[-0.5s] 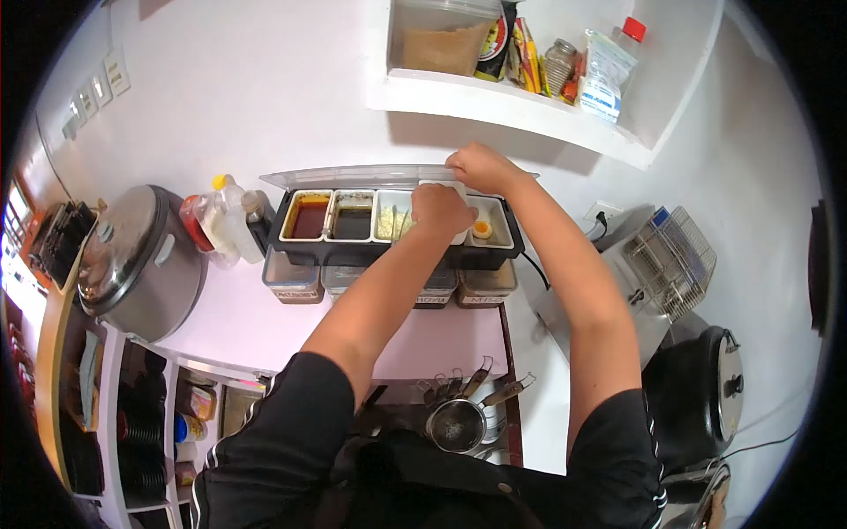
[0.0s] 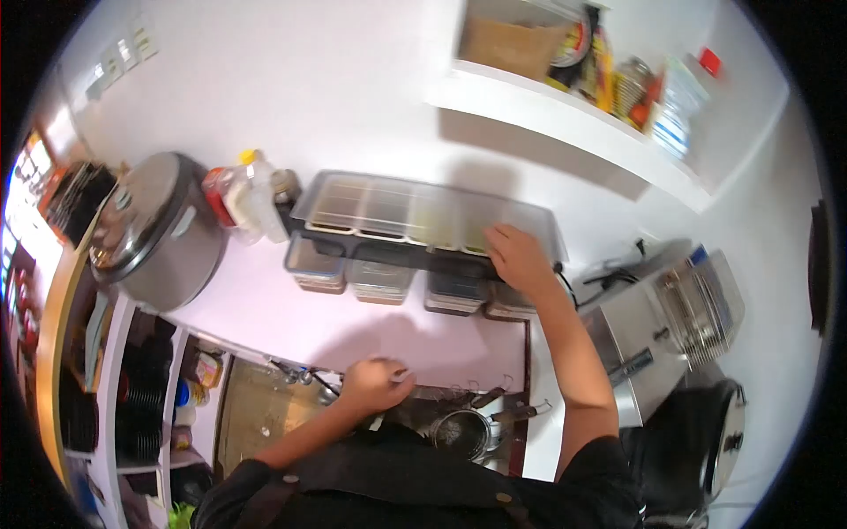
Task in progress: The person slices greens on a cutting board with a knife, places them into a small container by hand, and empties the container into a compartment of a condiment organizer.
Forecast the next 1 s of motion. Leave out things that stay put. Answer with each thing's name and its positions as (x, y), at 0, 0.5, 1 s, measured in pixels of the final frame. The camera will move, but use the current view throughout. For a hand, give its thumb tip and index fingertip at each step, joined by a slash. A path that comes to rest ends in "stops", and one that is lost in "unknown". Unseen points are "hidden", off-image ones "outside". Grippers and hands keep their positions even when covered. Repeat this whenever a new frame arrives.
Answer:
left hand: (415, 378)/(403, 369) (287, 393)/(288, 392) (249, 434)/(255, 432)
right hand: (496, 249)/(488, 232) (459, 290)/(459, 277) (318, 466)/(321, 454)

